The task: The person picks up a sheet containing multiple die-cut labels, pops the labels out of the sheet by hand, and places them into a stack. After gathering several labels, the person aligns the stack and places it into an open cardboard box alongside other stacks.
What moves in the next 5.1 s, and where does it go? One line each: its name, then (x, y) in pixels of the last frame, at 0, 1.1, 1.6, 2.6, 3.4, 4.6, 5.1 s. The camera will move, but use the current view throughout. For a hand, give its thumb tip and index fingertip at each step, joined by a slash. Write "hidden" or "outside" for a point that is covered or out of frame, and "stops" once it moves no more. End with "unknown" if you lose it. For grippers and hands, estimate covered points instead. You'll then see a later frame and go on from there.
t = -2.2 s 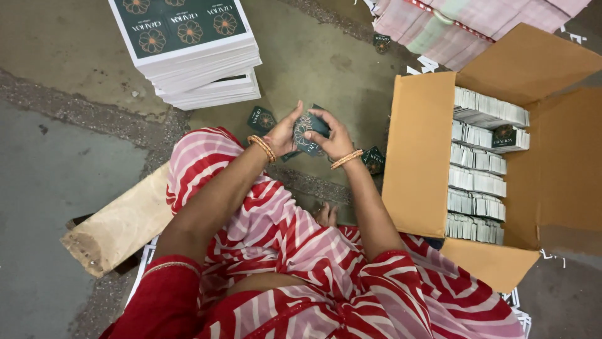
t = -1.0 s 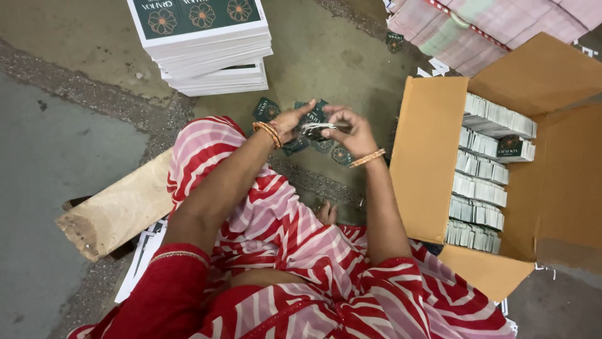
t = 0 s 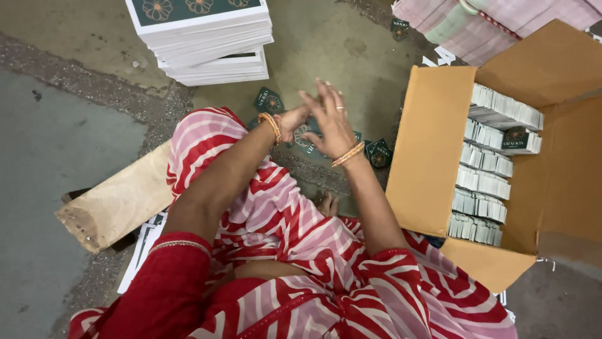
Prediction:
stack of green flower labels: (307, 137) (311, 121) (310, 121) (316, 113) (323, 121) (303, 109) (304, 113)
left hand: (314, 98)/(326, 103) (321, 107)/(322, 111) (311, 92)/(322, 104) (315, 95)/(322, 104) (315, 104)/(319, 96) (308, 98)/(319, 99) (302, 94)/(320, 102)
right hand: (302, 139)/(301, 92) (310, 132)/(327, 102) (299, 138)/(325, 98) (313, 114)/(321, 103) (331, 120)/(326, 115) (319, 120)/(331, 92) (329, 111)/(329, 96)

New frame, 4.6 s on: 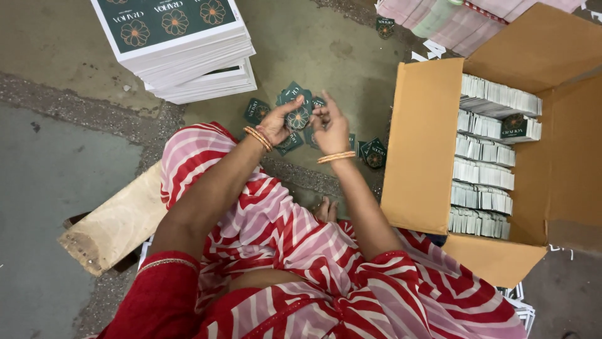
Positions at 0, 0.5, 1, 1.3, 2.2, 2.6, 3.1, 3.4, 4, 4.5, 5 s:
stack of green flower labels: (296, 108) (297, 113) (303, 123) (307, 124) (313, 118) (312, 118) (303, 123) (300, 125) (303, 119) (306, 127) (305, 125)
left hand: (300, 97)/(312, 98) (294, 94)/(313, 100) (302, 96)/(319, 109) (296, 92)/(321, 111) (299, 90)/(320, 105) (301, 91)/(318, 104) (290, 85)/(316, 107) (295, 89)/(314, 107) (291, 91)/(320, 110) (304, 100)/(326, 109) (305, 101)/(321, 111)
right hand: (313, 119)/(323, 90) (323, 109)/(321, 94) (311, 118)/(319, 109) (322, 109)/(327, 111) (336, 103)/(337, 108) (338, 105)/(337, 106) (321, 111)/(324, 104) (313, 118)/(318, 106) (294, 140)/(320, 81) (293, 149)/(318, 83) (293, 147)/(322, 83)

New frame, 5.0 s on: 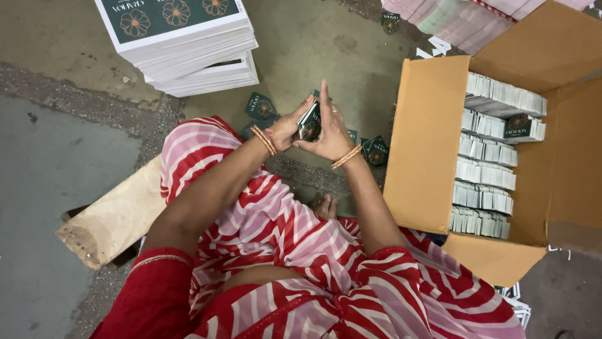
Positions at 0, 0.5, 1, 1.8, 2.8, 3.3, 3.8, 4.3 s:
stack of green flower labels: (309, 122) (316, 118) (317, 115) (321, 118) (309, 147) (315, 141) (318, 135) (323, 137)
left hand: (310, 97)/(326, 109) (315, 99)/(325, 114) (309, 95)/(328, 111) (313, 96)/(330, 111) (317, 124)/(325, 146) (322, 115)/(331, 137) (320, 113)/(329, 127) (323, 125)/(329, 131)
right hand: (297, 144)/(329, 79) (308, 138)/(335, 80) (310, 139)/(334, 78) (318, 136)/(336, 81) (313, 170)/(300, 124) (306, 168)/(320, 107) (318, 149)/(322, 113) (327, 147)/(329, 129)

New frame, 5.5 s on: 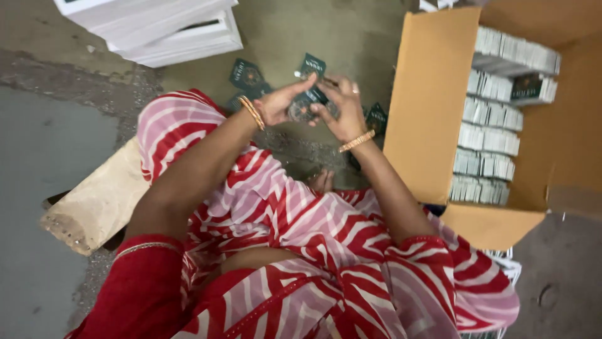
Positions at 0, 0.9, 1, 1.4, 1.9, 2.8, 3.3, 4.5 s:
stack of green flower labels: (307, 104) (292, 84) (294, 84) (308, 111) (314, 104) (306, 89) (306, 86) (311, 93)
small pile of green labels: (377, 118) (377, 118) (377, 118) (377, 118) (377, 118) (376, 122) (375, 120) (348, 120)
few dark green labels: hidden (353, 155) (347, 156) (318, 113) hidden hidden hidden hidden
left hand: (313, 75)/(326, 94) (301, 66)/(312, 69) (303, 67)/(313, 71) (317, 80)/(322, 87) (318, 76)/(332, 95) (319, 77)/(325, 77) (318, 76)/(322, 79) (326, 86)/(325, 91)
right hand: (314, 108)/(318, 83) (350, 167)/(367, 156) (350, 159)/(360, 154) (332, 120)/(322, 110) (301, 124)/(341, 69) (362, 142)/(394, 101) (363, 131)/(407, 103) (357, 104)/(399, 95)

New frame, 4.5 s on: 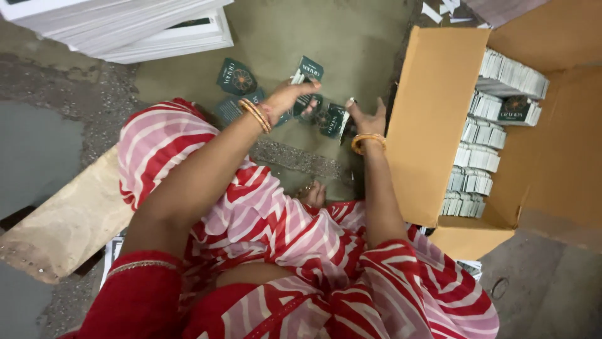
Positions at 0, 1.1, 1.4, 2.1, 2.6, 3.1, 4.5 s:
stack of green flower labels: (303, 91) (310, 106) (310, 113) (305, 110) (311, 118) (315, 121) (319, 115)
left hand: (319, 85)/(317, 90) (310, 93)/(319, 94) (309, 100)/(320, 100) (308, 116)/(315, 113) (308, 134)/(303, 116) (303, 134)/(314, 103) (307, 132)/(315, 96)
right hand: (347, 104)/(388, 98) (324, 101)/(333, 77) (297, 143)/(335, 73) (294, 138)/(330, 74) (312, 133)/(317, 112) (314, 133)/(322, 113) (312, 133)/(337, 112)

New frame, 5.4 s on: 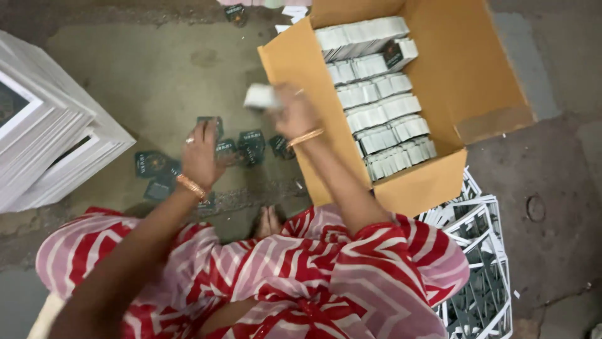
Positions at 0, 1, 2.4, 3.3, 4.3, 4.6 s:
stack of green flower labels: (262, 97) (434, 54) (425, 60) (409, 56) (369, 55) (369, 55)
thin bunch of green labels: (206, 202) (202, 212) (222, 209) (231, 204) (218, 134) (220, 129)
green flower label: (281, 147) (281, 147) (281, 147) (281, 147) (300, 141) (298, 139)
left hand: (236, 156)/(213, 120) (206, 204)/(213, 195) (237, 212)/(232, 200) (237, 207)/(234, 200) (175, 124)/(210, 115) (180, 117)/(216, 113)
right hand: (272, 110)/(275, 89) (411, 65)/(428, 51) (394, 59)/(428, 81) (387, 68)/(412, 44) (293, 146)/(308, 136) (292, 145)/(302, 134)

